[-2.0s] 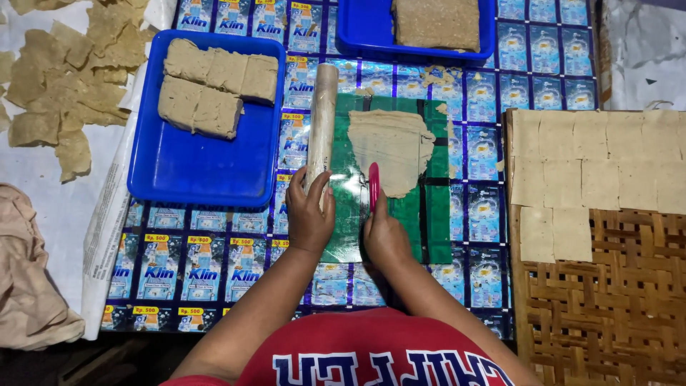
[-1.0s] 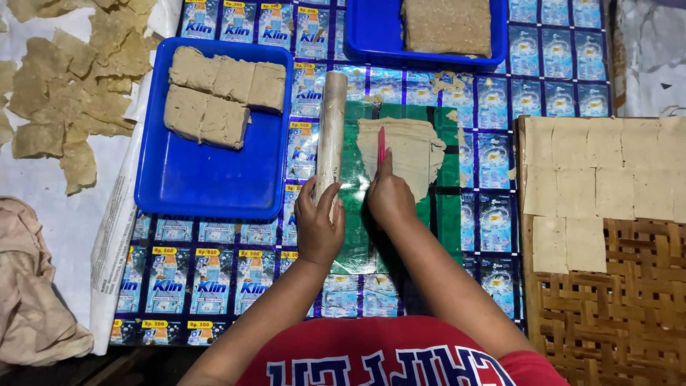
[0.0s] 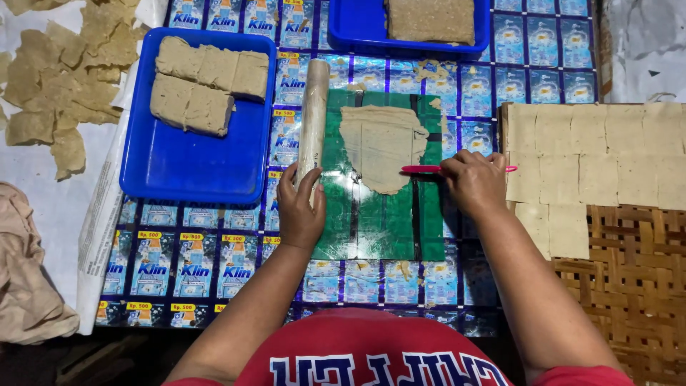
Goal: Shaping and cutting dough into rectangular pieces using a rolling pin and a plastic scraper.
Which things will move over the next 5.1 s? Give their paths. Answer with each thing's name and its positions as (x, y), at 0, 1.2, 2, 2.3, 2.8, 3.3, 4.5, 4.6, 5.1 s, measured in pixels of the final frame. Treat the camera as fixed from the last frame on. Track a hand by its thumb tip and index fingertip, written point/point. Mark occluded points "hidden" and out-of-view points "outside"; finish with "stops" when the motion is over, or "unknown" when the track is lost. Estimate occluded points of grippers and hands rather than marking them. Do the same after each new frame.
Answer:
pink plastic scraper: (457, 169) (485, 153) (444, 138) (417, 136) (437, 155) (419, 183) (380, 209) (378, 223) (418, 214)
right hand: (445, 173)/(444, 172) (471, 155)/(472, 151) (429, 143)/(432, 142) (400, 143)/(405, 141) (432, 160)/(439, 162) (416, 186)/(425, 190) (386, 229)/(387, 210) (388, 240)/(374, 208) (415, 228)/(407, 207)

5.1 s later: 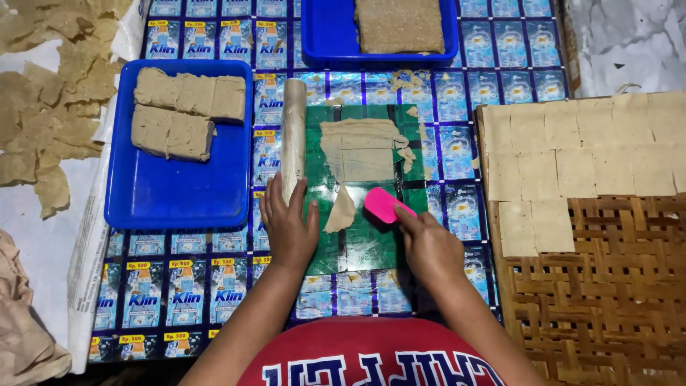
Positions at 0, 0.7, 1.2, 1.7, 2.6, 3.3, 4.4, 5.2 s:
pink plastic scraper: (405, 216) (426, 169) (407, 192) (417, 192) (435, 193) (435, 193) (409, 227) (351, 168)
thin rectangular dough piece: (368, 165) (381, 157) (321, 144) (400, 187) (602, 199) (603, 212) (585, 225) (585, 225)
left hand: (314, 203)/(305, 179) (382, 166)/(382, 144) (313, 137)/(315, 131) (360, 167)/(389, 165) (473, 215)/(478, 209) (479, 218)/(483, 212) (325, 233)/(311, 210) (323, 230)/(310, 206)
right hand: (403, 230)/(394, 210) (416, 167)/(412, 170) (389, 197)/(389, 169) (444, 186)/(425, 185) (610, 214)/(619, 218) (613, 233)/(619, 229) (427, 238)/(412, 222) (372, 186)/(359, 169)

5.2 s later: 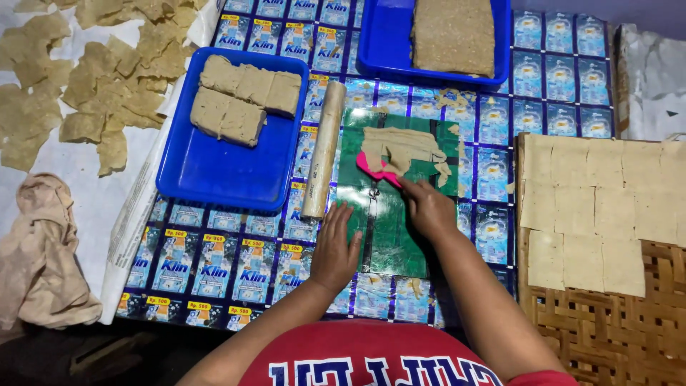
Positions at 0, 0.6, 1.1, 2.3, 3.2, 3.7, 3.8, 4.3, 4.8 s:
pink plastic scraper: (391, 178) (470, 177) (447, 140) (440, 176) (442, 156) (436, 172) (424, 170) (381, 158) (483, 196)
beige dough sheet: (399, 149) (409, 144) (409, 142) (415, 142) (421, 137) (410, 141) (408, 141) (412, 143) (432, 144)
left hand: (359, 232)/(350, 208) (366, 166)/(360, 142) (379, 134)/(385, 117) (376, 142)/(393, 123) (414, 156)/(419, 127) (375, 152)/(379, 133) (374, 151)/(377, 132) (365, 143)/(367, 134) (415, 155)/(422, 138)
right hand: (410, 198)/(399, 180) (470, 192)/(476, 187) (459, 149)/(452, 141) (448, 181)/(454, 178) (440, 170)/(449, 167) (432, 186)/(440, 188) (419, 187)/(427, 187) (381, 181)/(387, 176) (476, 209)/(477, 213)

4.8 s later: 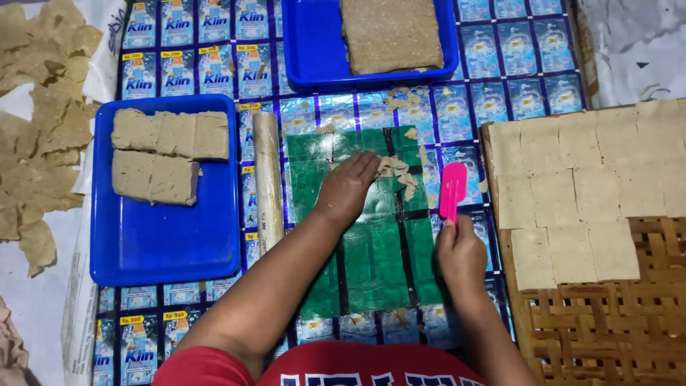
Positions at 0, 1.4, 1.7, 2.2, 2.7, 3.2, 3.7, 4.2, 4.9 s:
pale rolling pin: (268, 183) (268, 183) (261, 196) (330, 238) (357, 168) (351, 171) (347, 185) (348, 181) (347, 198)
pink plastic scraper: (451, 208) (391, 196) (451, 215) (451, 223) stops
beige dough sheet: (386, 169) (351, 173) (357, 172) (357, 172) (363, 180) (355, 183) (352, 188) (354, 195) (351, 184)
left hand: (374, 178)/(378, 158) (324, 184)/(316, 147) (277, 224)/(253, 187) (332, 257)/(339, 215) (338, 150)/(326, 134) (318, 153)/(309, 122) (318, 176)/(311, 144) (312, 158)/(306, 131) (317, 207)/(310, 178)
right hand: (448, 222)/(450, 224) (392, 222)/(382, 189) (445, 237)/(445, 210) (377, 218)/(380, 199) (384, 146)/(392, 152) (385, 145)/(391, 123) (383, 174)/(398, 140) (380, 154)/(388, 124) (383, 203)/(392, 167)

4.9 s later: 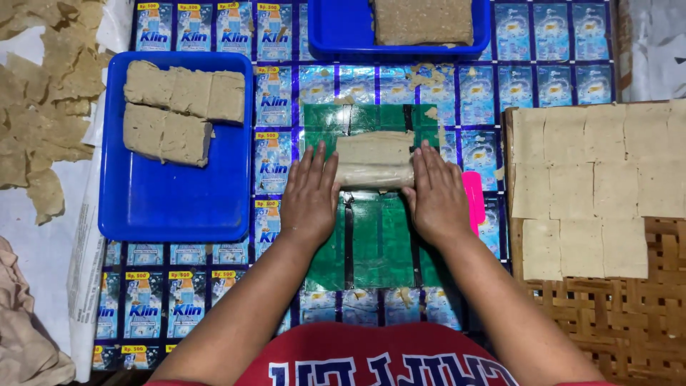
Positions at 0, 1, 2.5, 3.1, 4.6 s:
pale rolling pin: (374, 176) (371, 169) (377, 186) (341, 150) (335, 153)
pink plastic scraper: (475, 217) (475, 217) (475, 217) (475, 211) (491, 251)
beige dough sheet: (375, 155) (375, 155) (375, 155) (375, 155) (385, 168)
left hand: (338, 184)/(333, 154) (339, 160)/(334, 130) (343, 193)/(335, 162) (325, 188)/(300, 172) (404, 198)/(407, 187)
right hand: (405, 187)/(420, 150) (402, 161)/(416, 126) (408, 193)/(430, 156) (476, 220)/(481, 202) (487, 242)/(489, 228)

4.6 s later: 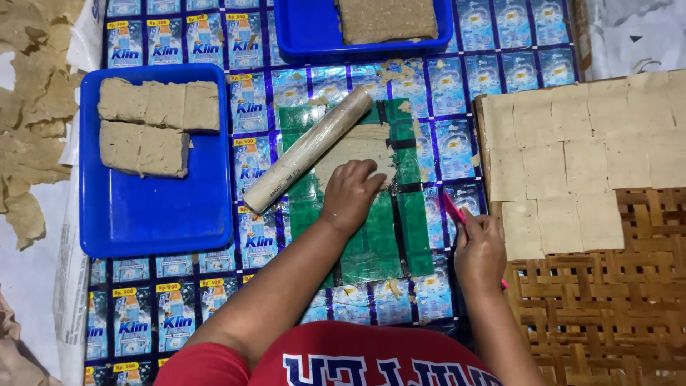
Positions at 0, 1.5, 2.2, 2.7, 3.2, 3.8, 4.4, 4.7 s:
pale rolling pin: (309, 149) (346, 175) (342, 161) (344, 154) (345, 184) (342, 177) (344, 143) (341, 151)
pink plastic scraper: (467, 231) hidden hidden hidden (451, 231) stops
beige dough sheet: (355, 157) (344, 165) stops
left hand: (380, 187)/(383, 176) (322, 160)/(311, 130) (301, 138)/(294, 102) (305, 132)/(293, 91) (313, 202)/(305, 169) (313, 186)/(303, 154) (311, 110)/(295, 83) (319, 160)/(294, 119)
right hand: (464, 223)/(464, 209) (383, 155)/(388, 129) (385, 123)/(393, 89) (377, 114)/(382, 81) (378, 185)/(394, 147) (373, 181)/(391, 147) (371, 98)/(377, 66) (432, 156)/(438, 155)

